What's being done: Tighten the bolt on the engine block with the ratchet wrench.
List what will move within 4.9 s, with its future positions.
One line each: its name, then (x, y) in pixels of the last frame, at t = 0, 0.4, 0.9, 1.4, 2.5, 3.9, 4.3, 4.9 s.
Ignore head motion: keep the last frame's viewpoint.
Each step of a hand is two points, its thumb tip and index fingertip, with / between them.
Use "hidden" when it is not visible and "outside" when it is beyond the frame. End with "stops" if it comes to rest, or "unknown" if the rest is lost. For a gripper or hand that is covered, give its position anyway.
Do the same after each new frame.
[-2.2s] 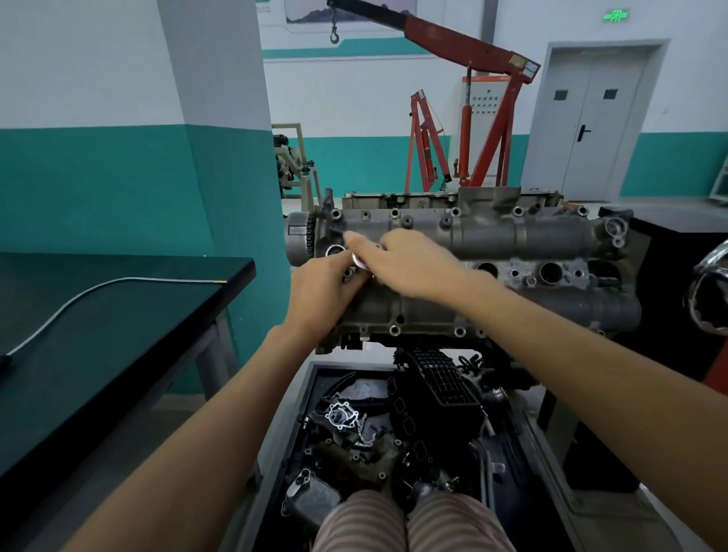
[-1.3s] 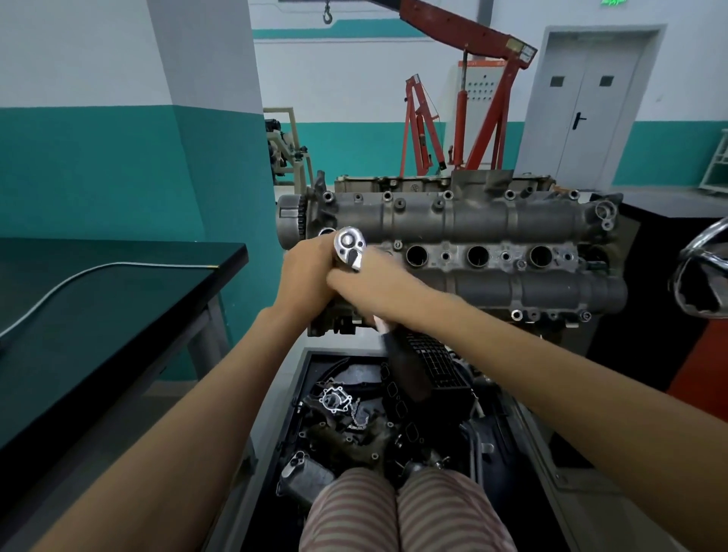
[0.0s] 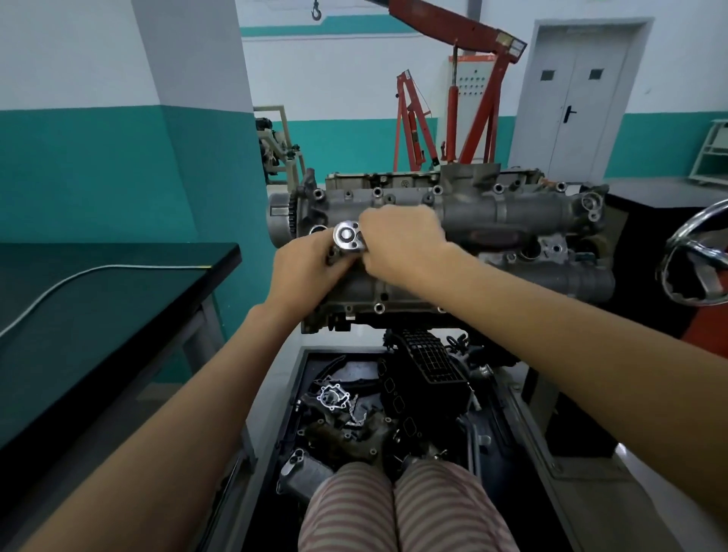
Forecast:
chrome ratchet wrench with black and red grip: (438, 237) (317, 319) (319, 317) (375, 315) (425, 277) (386, 311) (417, 286) (369, 315)
left hand: (351, 249)/(348, 250) (328, 260)/(329, 271) (333, 256)/(333, 269) (333, 256)/(333, 268) (346, 249)/(335, 261) (329, 255)/(325, 269) (333, 256)/(330, 267) (326, 260)/(331, 265)
right hand: (367, 241)/(374, 237) (316, 238)/(322, 257) (326, 240)/(325, 250) (322, 249)/(332, 261) (349, 271)/(365, 241) (324, 231)/(337, 265) (320, 241)/(360, 239) (322, 242)/(326, 265)

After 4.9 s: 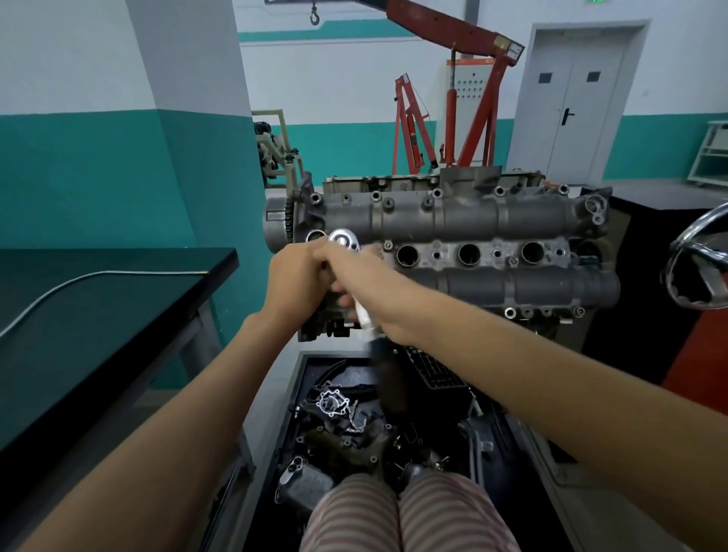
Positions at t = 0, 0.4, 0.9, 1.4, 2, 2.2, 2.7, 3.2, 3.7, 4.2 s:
chrome ratchet wrench with black and red grip: (366, 322) (431, 264) (434, 240) (435, 245) (422, 274) (367, 323) (365, 322) (328, 330) (340, 328) (412, 183)
left hand: (323, 265)/(327, 271) (342, 254)/(334, 267) (347, 251)/(333, 265) (346, 253)/(334, 266) (336, 261)/(332, 271) (324, 264)/(328, 272) (328, 264)/(329, 274) (328, 267)/(330, 278) (331, 266)/(324, 274) (349, 248)/(334, 255)
right hand: (317, 247)/(322, 271) (352, 251)/(363, 241) (367, 242)/(367, 227) (366, 245)/(364, 223) (328, 270)/(352, 246) (318, 256)/(330, 265) (322, 265)/(333, 268) (309, 273)/(312, 276) (305, 283)/(310, 286) (391, 198)/(383, 185)

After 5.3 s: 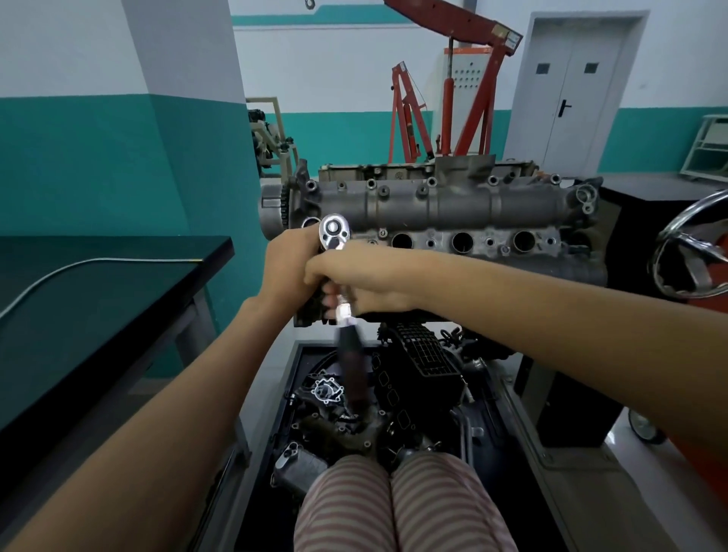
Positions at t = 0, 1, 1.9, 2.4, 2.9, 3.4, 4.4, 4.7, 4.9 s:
chrome ratchet wrench with black and red grip: (346, 315) (431, 214) (397, 175) (326, 315) (396, 170) (379, 297) (415, 237) (391, 289) (356, 311)
left hand: (328, 254)/(328, 264) (350, 241)/(337, 241) (330, 242)/(316, 260) (311, 255)/(314, 264) (337, 238)/(319, 251) (327, 248)/(315, 256) (344, 240)/(327, 248) (320, 246)/(320, 258) (313, 248)/(314, 258)
right hand: (307, 276)/(312, 277) (370, 221)/(363, 204) (306, 234)/(351, 226) (311, 217)/(303, 253) (304, 222)/(349, 224) (308, 217)/(330, 246) (309, 220)/(352, 243) (317, 221)/(331, 211) (315, 221)/(331, 226)

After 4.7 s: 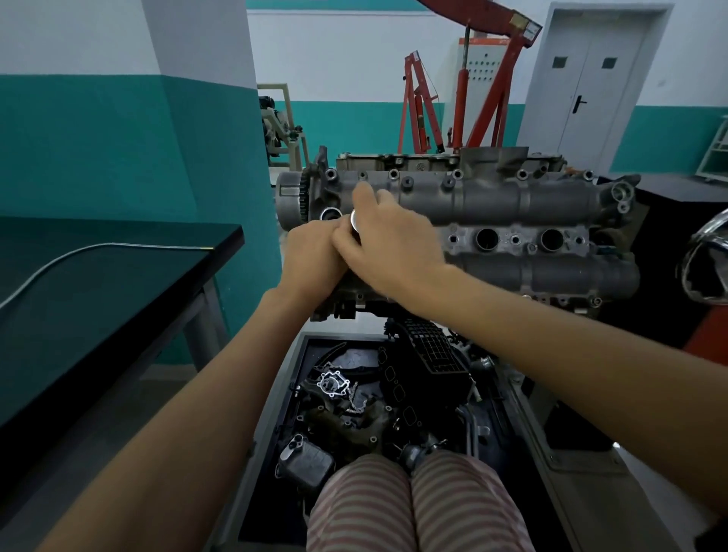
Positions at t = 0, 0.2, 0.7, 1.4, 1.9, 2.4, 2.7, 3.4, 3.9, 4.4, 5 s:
chrome ratchet wrench with black and red grip: (416, 287) (378, 308) (451, 233) (445, 246) (415, 286) (383, 311) (439, 263) (447, 265) (372, 309) (331, 309) (351, 309)
left hand: (340, 238)/(342, 251) (332, 240)/(335, 251) (354, 236)/(346, 244) (353, 238)/(349, 243) (349, 241)/(344, 249) (337, 249)/(339, 251) (359, 236)/(346, 242) (367, 237)/(351, 246) (348, 245)/(341, 255) (337, 248)/(336, 258) (339, 247)/(337, 257)
right hand: (341, 212)/(356, 202) (338, 211)/(355, 218) (350, 237)/(352, 188) (361, 235)/(364, 209) (343, 240)/(360, 226) (340, 242)/(359, 236) (369, 233)/(373, 219) (381, 249)/(392, 254) (338, 266)/(351, 262) (323, 255)/(332, 256) (331, 254)/(334, 259)

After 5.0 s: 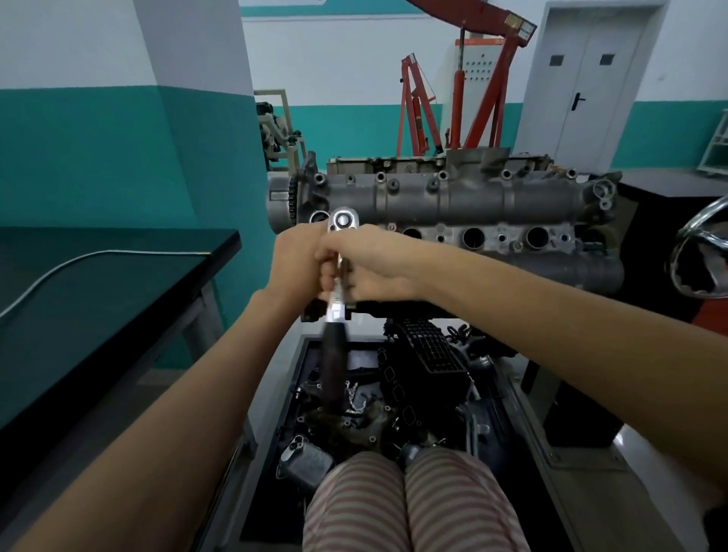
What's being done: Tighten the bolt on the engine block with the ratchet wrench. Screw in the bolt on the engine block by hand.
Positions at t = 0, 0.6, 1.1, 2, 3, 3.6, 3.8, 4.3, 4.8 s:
chrome ratchet wrench with black and red grip: (337, 308) (426, 262) (427, 255) (358, 308) (377, 297) (401, 159) (397, 160) (393, 164) (393, 164)
left hand: (328, 249)/(325, 258) (339, 244)/(326, 253) (341, 242)/(326, 257) (332, 242)/(330, 257) (332, 236)/(327, 255) (357, 230)/(348, 230) (355, 232)/(346, 235) (356, 234)/(358, 213) (356, 228)/(344, 223)
right hand: (318, 256)/(320, 260) (356, 245)/(369, 249) (350, 241)/(363, 237) (329, 223)/(332, 254) (335, 193)/(332, 228) (363, 161)/(345, 150) (357, 165)/(333, 153) (369, 192)/(351, 168) (341, 243)/(353, 235)

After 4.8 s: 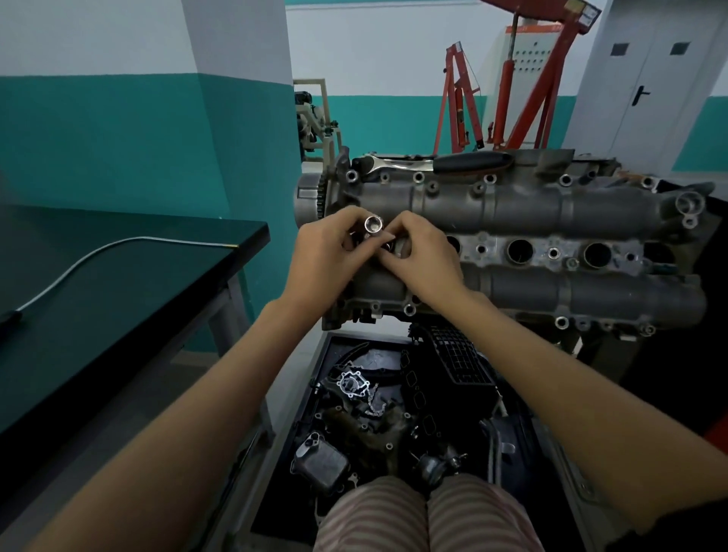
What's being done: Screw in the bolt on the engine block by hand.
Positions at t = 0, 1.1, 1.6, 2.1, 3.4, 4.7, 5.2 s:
left hand: (388, 234)/(376, 227) (387, 239)/(390, 218) (394, 233)/(380, 228) (387, 229)/(381, 224) (395, 225)/(380, 220) (388, 221)/(366, 227) (390, 220)/(369, 225)
right hand: (370, 248)/(384, 240) (381, 243)/(375, 231) (381, 243)/(381, 240) (383, 240)/(375, 222) (380, 241)/(378, 244) (377, 241)/(375, 221) (380, 240)/(374, 230)

